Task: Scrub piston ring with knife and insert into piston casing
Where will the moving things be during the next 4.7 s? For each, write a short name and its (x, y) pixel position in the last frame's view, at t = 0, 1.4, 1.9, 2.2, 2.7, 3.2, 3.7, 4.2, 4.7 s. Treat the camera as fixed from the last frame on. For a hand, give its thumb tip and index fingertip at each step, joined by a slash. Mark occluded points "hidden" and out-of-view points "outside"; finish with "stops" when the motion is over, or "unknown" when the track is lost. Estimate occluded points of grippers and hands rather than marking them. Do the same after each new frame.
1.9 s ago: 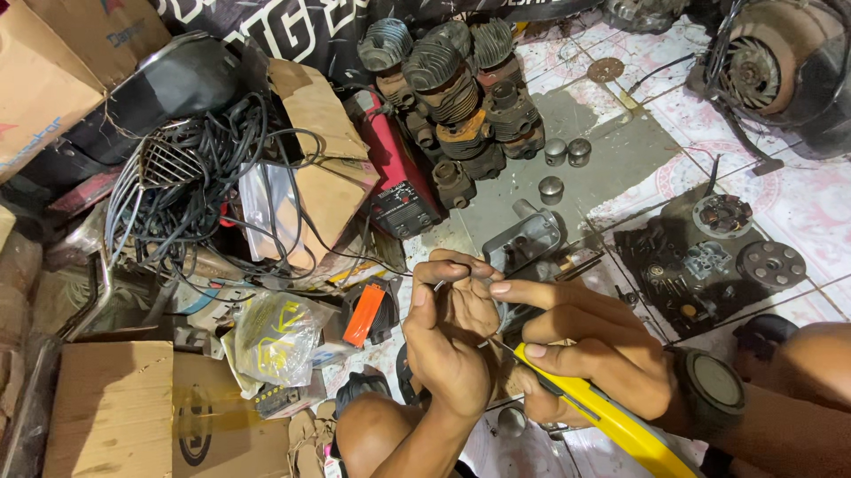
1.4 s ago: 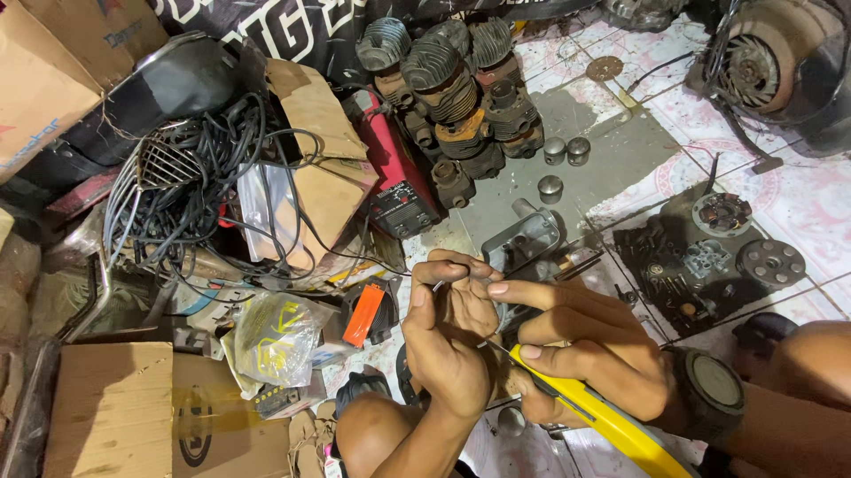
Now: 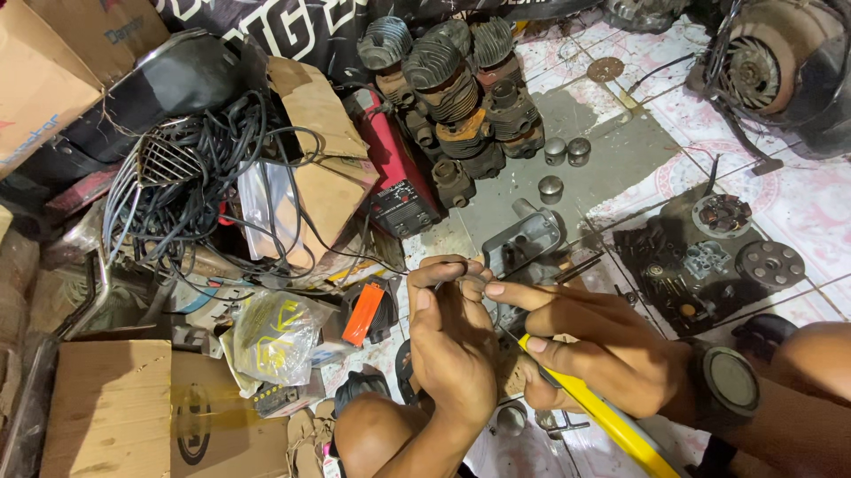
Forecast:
right hand: (524, 376)/(545, 355) (539, 376)/(532, 349) (525, 380)/(539, 355) (527, 370)/(537, 352) (521, 373)/(544, 359) (532, 376)/(529, 343) (524, 382)/(521, 342) (519, 375)/(522, 342) (517, 377)/(532, 348)

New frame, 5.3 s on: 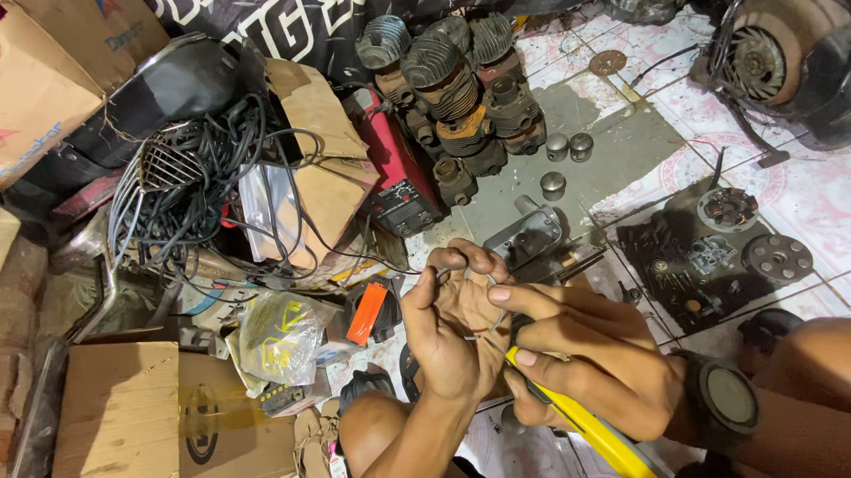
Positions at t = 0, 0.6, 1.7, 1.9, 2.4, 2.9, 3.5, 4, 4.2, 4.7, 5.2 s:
yellow utility knife: (586, 421) (582, 418) (583, 415) (591, 417) (583, 412) (584, 413) (585, 413) (618, 402) (613, 396) (610, 396) (602, 397)
left hand: (429, 273)/(458, 271) (424, 276)/(457, 271) (424, 282)/(456, 275) (423, 278)/(456, 274) (423, 278)/(456, 273) (424, 279)/(456, 272) (424, 280)/(457, 273) (412, 280)/(450, 249) (417, 280)/(448, 250) (414, 284)/(445, 259) (418, 283)/(449, 263)
right hand: (513, 389)/(525, 360) (507, 376)/(520, 354) (512, 376)/(526, 361) (514, 374)/(532, 355) (511, 370)/(517, 353) (509, 370)/(519, 352) (507, 370)/(516, 349) (530, 366)/(537, 334) (523, 355)/(532, 329) (517, 358)/(531, 328) (508, 354)/(526, 332)

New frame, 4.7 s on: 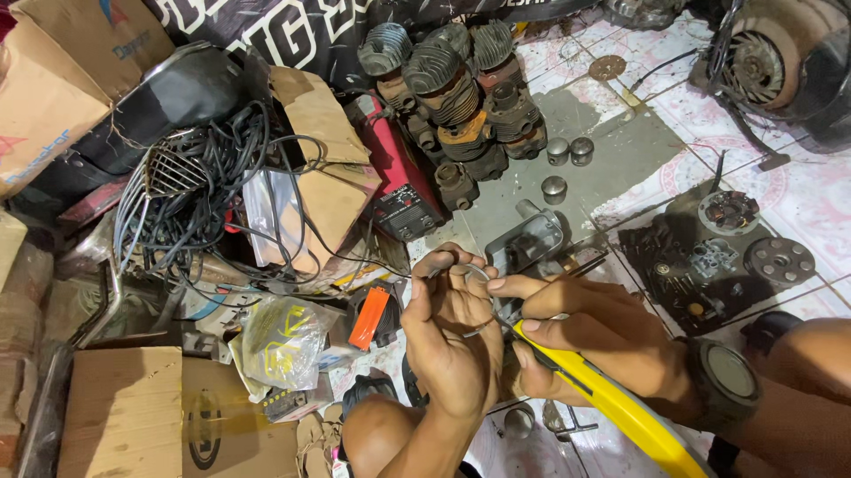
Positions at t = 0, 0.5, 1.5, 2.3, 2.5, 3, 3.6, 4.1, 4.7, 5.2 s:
thin metal piston ring: (464, 300) (468, 301) (475, 298) (507, 278) (512, 284) (512, 285) (519, 312) (521, 313) (515, 301) (525, 297)
yellow utility knife: (610, 397) (603, 398) (655, 352) (690, 337) (682, 338) (661, 342) (633, 362) (621, 365) (652, 363) (637, 353)
left hand: (416, 288)/(447, 263) (420, 287)/(451, 267) (421, 293)/(465, 262) (459, 278)/(492, 238) (463, 286)/(501, 235) (470, 289)/(508, 233) (482, 324)/(516, 254) (481, 328)/(513, 258) (474, 317)/(503, 254) (493, 312)/(515, 251)
right hand: (519, 360)/(532, 331) (510, 357)/(527, 335) (545, 298)/(528, 262) (568, 285)/(590, 265) (569, 289)/(594, 263) (553, 280)/(565, 260) (540, 322)/(550, 295) (534, 331)/(546, 295) (557, 310)/(568, 287) (545, 306)/(555, 283)

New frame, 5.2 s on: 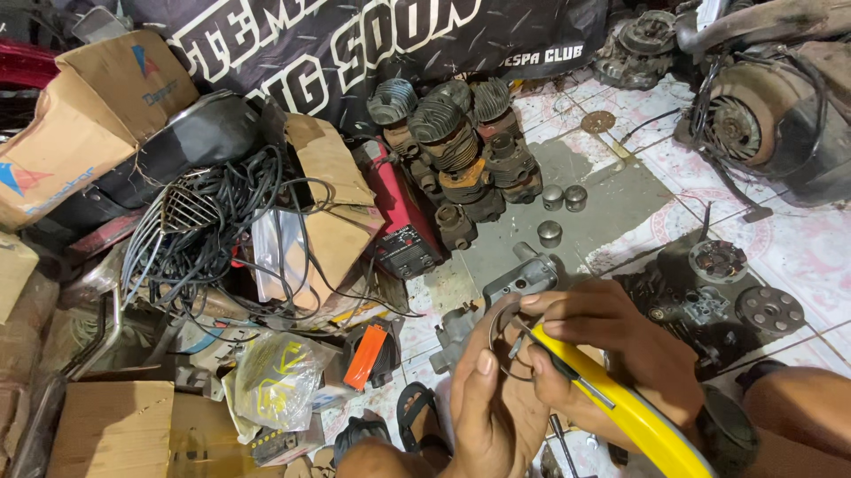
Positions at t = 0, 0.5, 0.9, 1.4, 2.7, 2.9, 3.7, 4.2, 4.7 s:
thin metal piston ring: (520, 344) (525, 344) (524, 346) (528, 347) (549, 429) (553, 439) (555, 453) (555, 462) (556, 464)
yellow utility knife: (622, 401) (614, 407) (609, 409) (618, 418) outside outside outside outside outside
left hand: (491, 357)/(511, 299) (500, 366)/(513, 307) (497, 367)/(510, 307) (498, 370)/(511, 310) (512, 433)/(547, 399) (516, 443)/(552, 394) (533, 458)/(571, 425) (531, 464)/(561, 438) (534, 462)/(571, 438)
right hand: (538, 353)/(547, 332) (539, 370)/(541, 333) (535, 380)/(537, 342) (539, 378)/(540, 347) (583, 441)/(603, 435) (586, 473)/(607, 448) outside/(580, 462) outside/(580, 475) outside/(582, 475)

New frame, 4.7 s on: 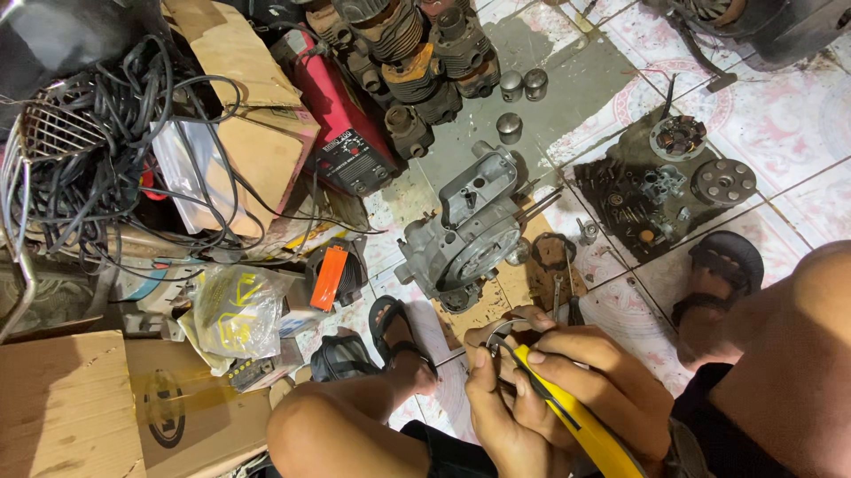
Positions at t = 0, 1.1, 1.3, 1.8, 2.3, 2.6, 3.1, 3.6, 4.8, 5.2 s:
thin metal piston ring: (509, 353) (509, 359) (510, 359) (508, 361) (507, 361) (506, 361) (509, 360) (503, 354) (511, 332) (508, 328)
yellow utility knife: (577, 416) (574, 421) (574, 421) (572, 423) (569, 424) (569, 425) (572, 423) (676, 355) (625, 344) (627, 344)
left hand: (488, 354)/(526, 326) (489, 362)/(524, 332) (486, 360)/(529, 331) (483, 363)/(520, 329) (483, 369)/(525, 330) (481, 367)/(526, 330) (484, 364)/(519, 329) (536, 363)/(462, 336) (550, 359)/(449, 313) (483, 331)/(487, 321)
right hand: (545, 422)/(534, 361) (540, 420)/(532, 366) (549, 429)/(533, 369) (524, 405)/(529, 367) (543, 415)/(528, 371) (547, 429)/(527, 374) (541, 419)/(527, 369) (612, 320)/(622, 295) (545, 321)/(552, 304) (542, 320)/(550, 296)

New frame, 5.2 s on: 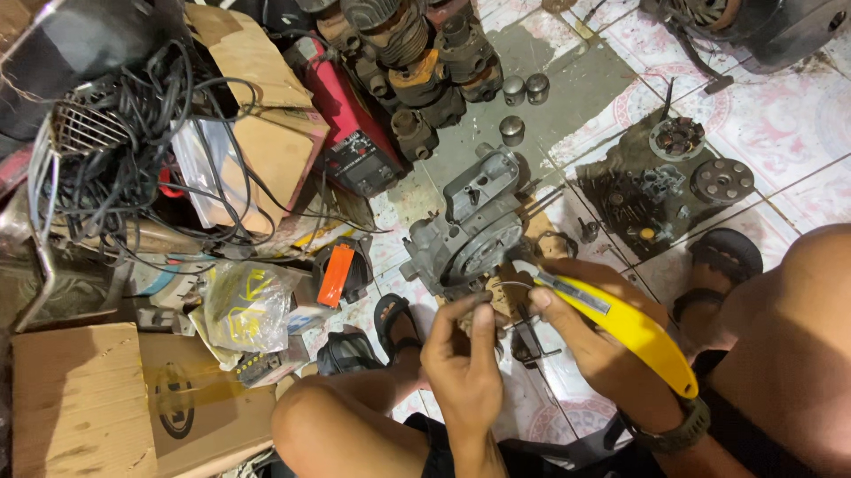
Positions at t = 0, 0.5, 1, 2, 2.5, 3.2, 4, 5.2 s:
thin metal piston ring: (507, 305) (466, 302) (474, 309) (496, 275) (458, 292) (475, 288) (530, 262) (554, 241)
yellow utility knife: (620, 320) (574, 277) (559, 314) stops
grey metal piston: (482, 354) (482, 354) (482, 354) (482, 354) (482, 354) (482, 354) (482, 354) (515, 302)
small dark printed pack: hidden hidden hidden (428, 297) (332, 391) (296, 401) hidden hidden
left hand: (483, 308)/(487, 299) (446, 303)/(452, 311) (468, 304)/(474, 308) (438, 303)/(426, 273) (345, 382)/(318, 386) (444, 367)/(430, 314) (435, 318)/(445, 321) (512, 310)/(498, 265)
right hand: (538, 297)/(546, 275) (558, 273)/(558, 270) (560, 341)/(567, 335) (510, 276)/(511, 273) (475, 307)/(476, 305) (493, 307)/(497, 299) (521, 269)/(517, 245) (549, 242)/(542, 215)

